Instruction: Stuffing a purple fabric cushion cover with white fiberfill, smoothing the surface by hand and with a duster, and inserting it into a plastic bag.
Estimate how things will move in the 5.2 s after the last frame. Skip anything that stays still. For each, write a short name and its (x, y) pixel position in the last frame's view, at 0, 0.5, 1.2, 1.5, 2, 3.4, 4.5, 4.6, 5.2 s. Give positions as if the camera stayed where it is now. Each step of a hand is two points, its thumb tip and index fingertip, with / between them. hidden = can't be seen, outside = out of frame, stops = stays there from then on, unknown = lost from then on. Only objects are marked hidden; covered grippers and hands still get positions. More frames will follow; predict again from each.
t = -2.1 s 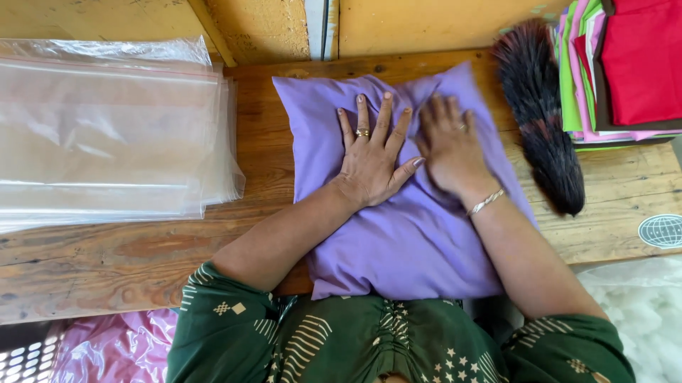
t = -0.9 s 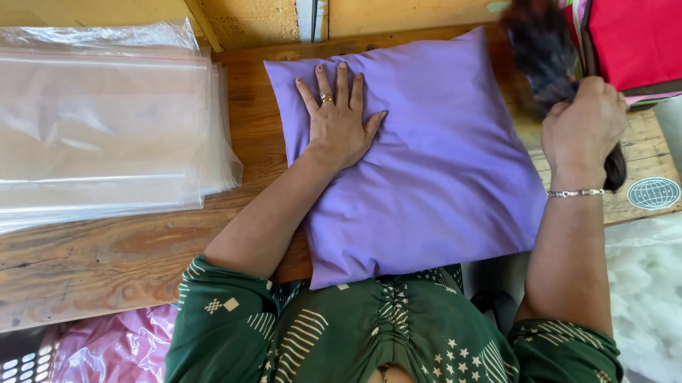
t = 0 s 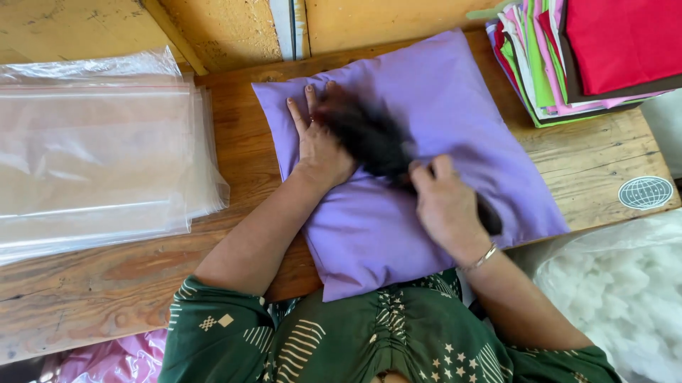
purple cushion: (403, 165) (411, 163) (433, 164) (390, 161) (418, 150) (425, 170) (395, 191) (395, 192) (398, 186)
dark feather duster: (403, 162) (420, 180) (517, 74) (435, 99) (499, 142) (462, 117) (509, 165) (525, 150) (513, 116)
left hand: (370, 135)/(348, 102) (373, 127)/(357, 89) (374, 173)/(371, 177) (384, 145)/(378, 137) (400, 164)/(391, 119) (386, 124)/(385, 93) (344, 148)/(350, 127) (376, 132)/(371, 105) (399, 135)/(393, 102)
right hand: (422, 184)/(415, 172) (444, 203)/(435, 180) (528, 87)/(518, 61) (447, 120)/(444, 90) (509, 158)/(505, 130) (472, 133)/(474, 99) (502, 179)/(517, 150) (515, 164)/(526, 132) (523, 129)/(519, 104)

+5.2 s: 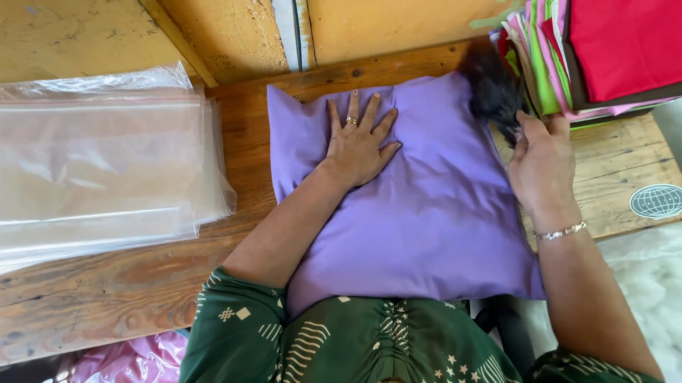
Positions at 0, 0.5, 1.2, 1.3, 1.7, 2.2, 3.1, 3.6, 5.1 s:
purple cushion: (400, 194) (401, 190) (385, 198) (387, 200) (389, 194) (386, 192) (384, 190) (393, 186) (357, 149)
dark feather duster: (509, 126) (525, 130) (521, 144) stops
left hand: (401, 144)/(394, 111) (400, 147)/(391, 115) (400, 138)/(411, 113) (405, 143)/(412, 122) (411, 146)/(421, 116) (415, 152)/(417, 126) (406, 151)/(417, 122) (367, 143)/(351, 130) (399, 170)/(384, 125)
right hand: (525, 137)/(520, 112) (517, 148)/(538, 118) (411, 169)/(406, 149) (418, 159)/(417, 142) (419, 144)/(426, 111) (408, 128)/(432, 102) (414, 133)/(419, 102) (459, 142)/(456, 137) (445, 158)/(452, 129)

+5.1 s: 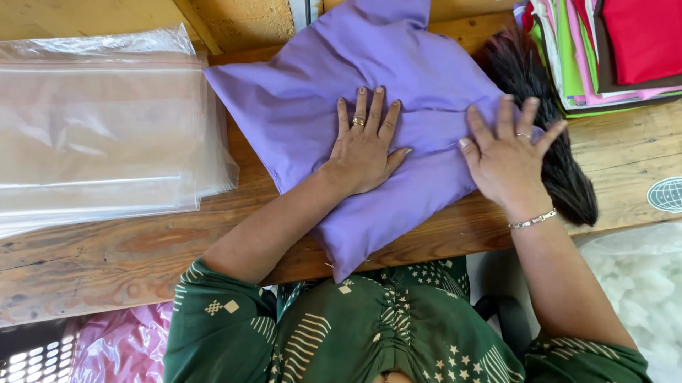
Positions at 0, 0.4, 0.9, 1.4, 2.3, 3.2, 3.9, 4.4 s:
purple cushion: (368, 126) (369, 128) (398, 148) (392, 151) (395, 139) (399, 138) (410, 138) (410, 142)
dark feather duster: (543, 122) (543, 122) (538, 120) (567, 125) (403, 88) (517, 140) (425, 115) (529, 112)
left hand: (411, 149)/(397, 101) (373, 182)/(381, 184) (423, 231)/(424, 183) (394, 204)/(377, 146) (389, 214)/(364, 149) (338, 136)/(308, 98) (352, 152)/(351, 137) (364, 148)/(338, 110)
right hand: (461, 138)/(469, 108) (489, 115)/(499, 107) (541, 122)/(586, 80) (568, 152)/(579, 117) (425, 98)/(423, 86) (498, 167)/(523, 154) (442, 139)/(434, 106) (525, 157)/(539, 111)

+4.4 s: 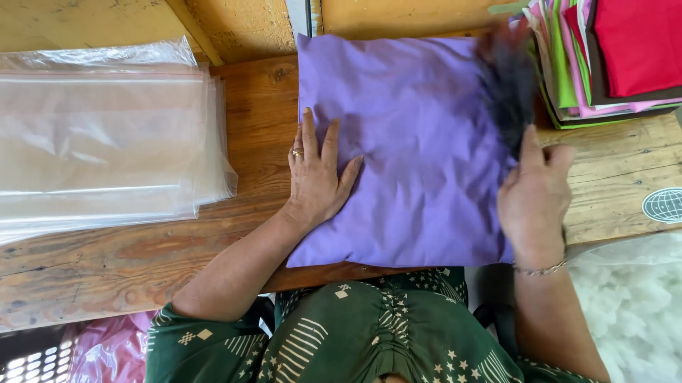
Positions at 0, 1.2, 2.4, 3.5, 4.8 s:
purple cushion: (405, 154) (394, 160) (394, 157) (395, 157) (388, 151)
dark feather duster: (520, 128) (399, 126) (466, 175) (472, 188) (548, 148)
left hand: (360, 159)/(335, 122) (389, 207)/(379, 146) (387, 207)/(371, 150) (386, 204)/(371, 150) (359, 223)/(370, 225)
right hand: (519, 171)/(532, 126) (411, 148)/(400, 117) (478, 199)/(480, 182) (493, 211)/(482, 180) (553, 165)/(560, 138)

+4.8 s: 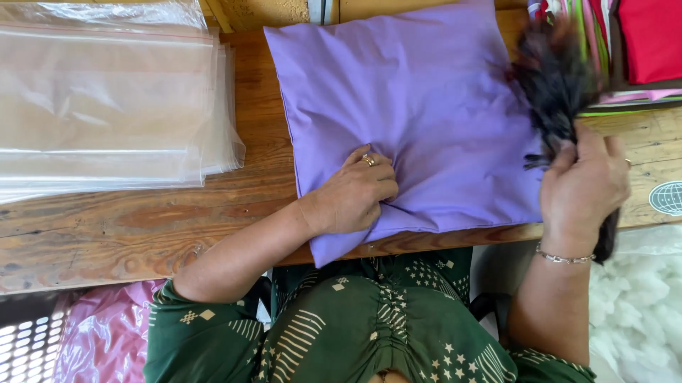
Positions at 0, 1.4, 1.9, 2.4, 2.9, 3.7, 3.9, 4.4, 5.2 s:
purple cushion: (405, 128) (426, 171) (417, 161) (414, 151) (414, 149) (398, 105) (403, 109) (411, 110) (376, 166)
dark feather duster: (565, 133) (503, 146) (538, 102) (476, 88) (557, 133) (503, 122) (429, 155) (551, 166) (471, 177)
left hand: (370, 200)/(382, 202) (428, 233)/(437, 163) (419, 185)/(379, 110) (408, 171)/(388, 110) (393, 150)/(370, 105) (334, 98)/(304, 55) (363, 125)/(349, 85) (399, 161)/(364, 102) (393, 157)/(356, 102)
right hand: (569, 151)/(578, 123) (523, 173)/(524, 139) (543, 114)/(540, 84) (482, 89)/(475, 67) (574, 149)/(575, 124) (511, 133)/(525, 106) (449, 188)/(434, 149) (558, 181)/(561, 163) (494, 191)/(494, 174)

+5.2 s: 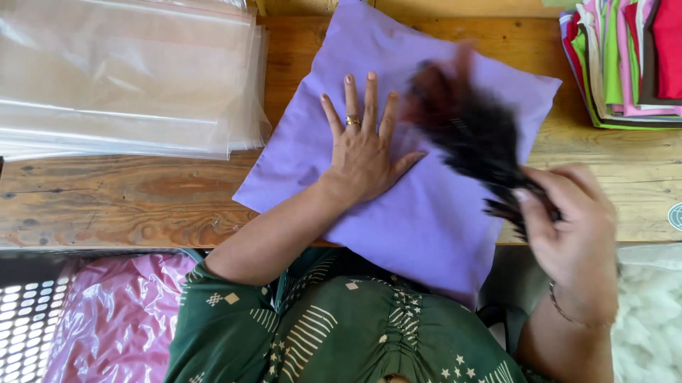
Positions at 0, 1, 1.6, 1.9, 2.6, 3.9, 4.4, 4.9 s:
purple cushion: (403, 154) (401, 146) (405, 147) (408, 142) (472, 96) (428, 149) (422, 132) (420, 136)
dark feather duster: (501, 170) (509, 133) (520, 145) (592, 137) hidden (594, 144) stops
left hand: (421, 147)/(391, 88) (426, 163)/(405, 114) (425, 161)/(404, 114) (368, 103)/(339, 61) (368, 56)/(338, 3) (417, 152)/(409, 115) (403, 70)/(388, 34) (416, 155)/(418, 119)
right hand: (524, 186)/(526, 169) (518, 136)/(513, 122) (532, 155)/(527, 131) (554, 131)/(572, 141) (588, 67)/(632, 49) (499, 186)/(519, 160) (486, 124)/(512, 93) (435, 196)/(461, 149)

